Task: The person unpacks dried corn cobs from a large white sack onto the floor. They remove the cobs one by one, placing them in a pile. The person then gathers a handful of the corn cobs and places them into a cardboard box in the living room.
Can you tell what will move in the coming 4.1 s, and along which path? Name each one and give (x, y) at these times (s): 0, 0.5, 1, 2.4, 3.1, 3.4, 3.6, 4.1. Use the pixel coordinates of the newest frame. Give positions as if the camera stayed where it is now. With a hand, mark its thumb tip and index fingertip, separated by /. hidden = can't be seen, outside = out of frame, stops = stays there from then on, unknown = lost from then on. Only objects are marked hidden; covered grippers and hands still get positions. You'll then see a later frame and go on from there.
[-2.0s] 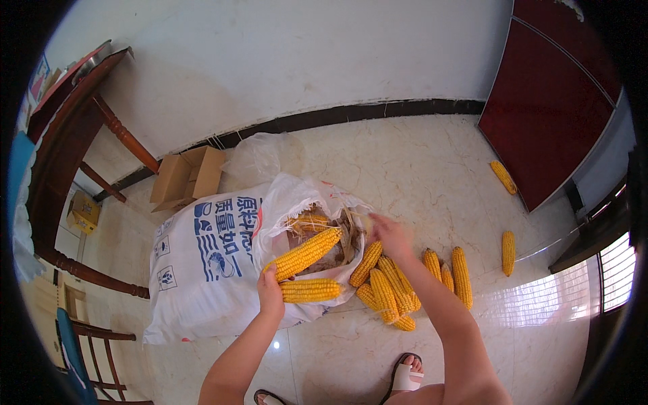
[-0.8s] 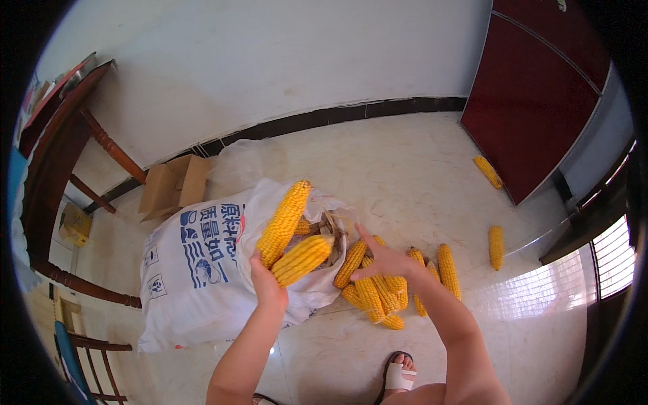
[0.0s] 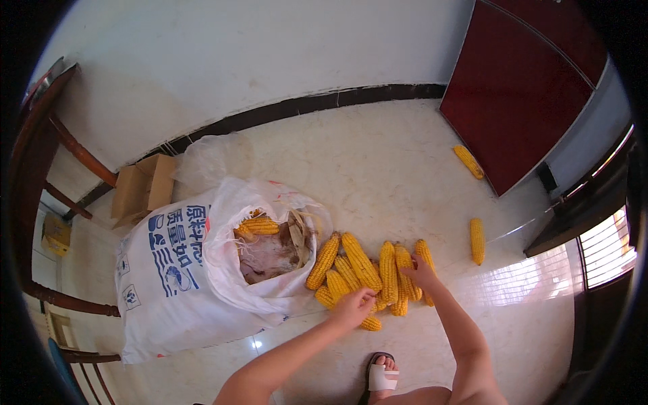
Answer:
bunch of corn cobs: hidden hidden hidden (326, 286) (341, 296) (346, 307) (356, 304) (388, 282)
corn cob with pale husk tip: hidden hidden hidden (266, 290) (324, 294) (330, 309) (342, 304) (377, 274)
left hand: (375, 299)/(371, 294) (258, 252)/(261, 245) (249, 241)/(252, 229) (216, 265)/(225, 264) (290, 278)/(284, 271) (314, 278)/(305, 276) (278, 247)/(276, 252) (321, 258)/(315, 242)
right hand: (403, 268)/(410, 256) (371, 250)/(373, 235) (276, 243)/(276, 230) (326, 246)/(309, 261) (348, 260)/(329, 267) (351, 273)/(334, 279) (364, 271)/(346, 277) (409, 248)/(389, 252)

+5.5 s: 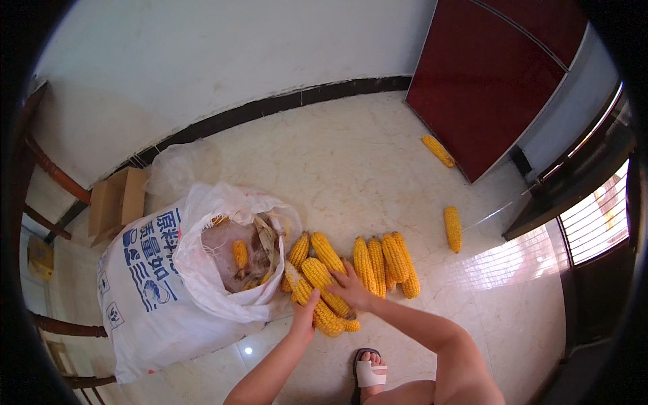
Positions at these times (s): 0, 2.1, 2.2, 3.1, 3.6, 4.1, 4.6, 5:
left hand: (316, 292)/(313, 287) (293, 295)/(310, 293) (291, 294)/(308, 291) unknown
right hand: (327, 288)/(334, 269) (364, 281)/(353, 281) (363, 279)/(351, 279) (85, 355)/(118, 349) unknown

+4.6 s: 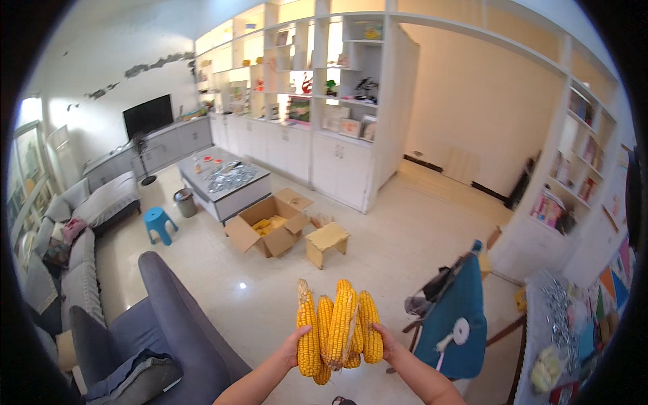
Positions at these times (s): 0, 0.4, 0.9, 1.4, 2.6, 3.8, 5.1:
bunch of corn cobs: (338, 329) (286, 262) (272, 208) (264, 194) (257, 203) hidden hidden
corn cob with pale husk tip: (308, 332) (265, 270) (256, 217) (252, 201) hidden hidden hidden
left hand: (309, 327)/(323, 327) (265, 262)/(277, 267) (255, 211)/(264, 215) (253, 196)/(259, 202) (249, 208)/(238, 212) (291, 326)/(292, 353) unknown
right hand: (371, 324)/(357, 325) (314, 257)/(304, 262) (289, 206)/(282, 213) (277, 193)/(274, 200) (268, 204)/(270, 209) (236, 302)/(211, 307) unknown

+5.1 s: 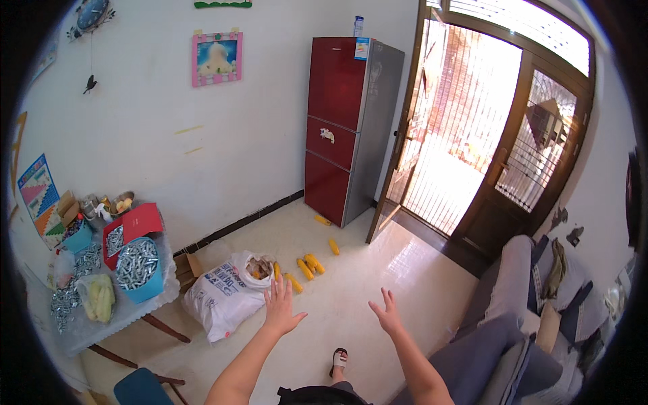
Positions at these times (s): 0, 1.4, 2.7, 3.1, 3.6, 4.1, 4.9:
yellow corn cob: (322, 220) (322, 220) (302, 242) (293, 251) (303, 255) (289, 276) (301, 283)
left hand: (305, 314)/(287, 282) (300, 220)/(285, 212) (299, 250)/(294, 255) (284, 251)/(285, 252) (301, 253)/(297, 257) (291, 275)/(284, 281) (302, 283)/(293, 287)
right hand: (368, 304)/(383, 289) (330, 220)/(333, 217) (306, 247)/(308, 250) (296, 252)/(298, 254) (291, 240)/(293, 243) (300, 244)/(302, 245) (307, 261)/(304, 256)

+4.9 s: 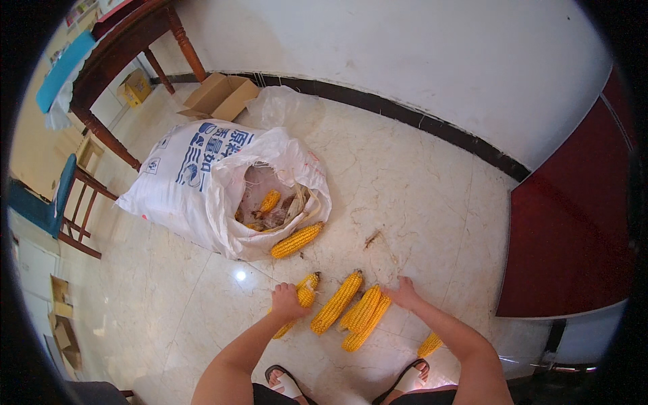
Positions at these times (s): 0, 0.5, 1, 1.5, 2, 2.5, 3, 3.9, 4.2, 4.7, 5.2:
yellow corn cob: (294, 311) (304, 318) (292, 316) (316, 318) stops
yellow corn cob: (337, 302) (337, 302) (337, 302) (338, 300) (335, 300) (341, 288) (355, 297) (307, 280) (310, 286) (337, 315) (342, 330)
small corn cob: (349, 317) (349, 317) (349, 317) (349, 317) (354, 310) (342, 321) (342, 321) (342, 321) (339, 302) (356, 308) (366, 320)
left hand: (307, 308)/(291, 291) (316, 322)/(303, 291) (305, 315)/(290, 284) (342, 303)/(334, 287) (357, 326)/(356, 320) (346, 307)/(332, 292) (357, 285)/(362, 286) (313, 270)/(316, 275) (317, 279)/(318, 280) (348, 318)/(345, 301) (352, 334)/(340, 317)
right hand: (382, 290)/(396, 273) (336, 289)/(321, 271) (353, 261)/(351, 262) (368, 300)/(384, 282) (361, 298)/(373, 285) (383, 252)/(384, 251) (359, 261)/(356, 262) (359, 303)/(346, 294) (358, 306)/(361, 300) (374, 275)/(374, 274) (378, 315)/(380, 307)

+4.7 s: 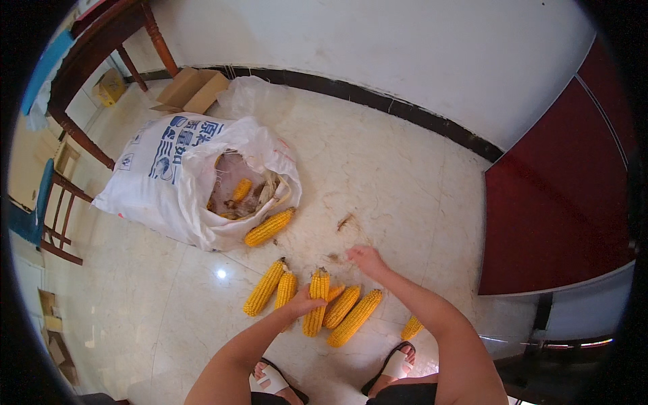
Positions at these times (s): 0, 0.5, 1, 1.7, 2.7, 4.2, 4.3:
yellow corn cob: (413, 326) (413, 326) (421, 319) (350, 308) stops
yellow corn cob: (268, 228) (268, 228) (268, 228) (268, 228) (268, 228) (309, 264) (312, 265)
yellow corn cob: (316, 302) (322, 317) (321, 318) (320, 318) (310, 317) stops
small corn cob: (334, 294) (345, 305) hidden hidden (328, 301) stops
left hand: (327, 304)/(322, 287) (333, 321)/(319, 304) (332, 320)/(316, 302) (334, 317)/(316, 292) (280, 261)/(260, 245) (295, 274)/(311, 286) (297, 275)/(313, 287)
right hand: (349, 258)/(349, 258) (358, 299)/(359, 291) (415, 294)/(442, 282) (341, 312)/(360, 282) (344, 309)/(366, 295) (348, 254)/(348, 248) (341, 254)/(336, 254)

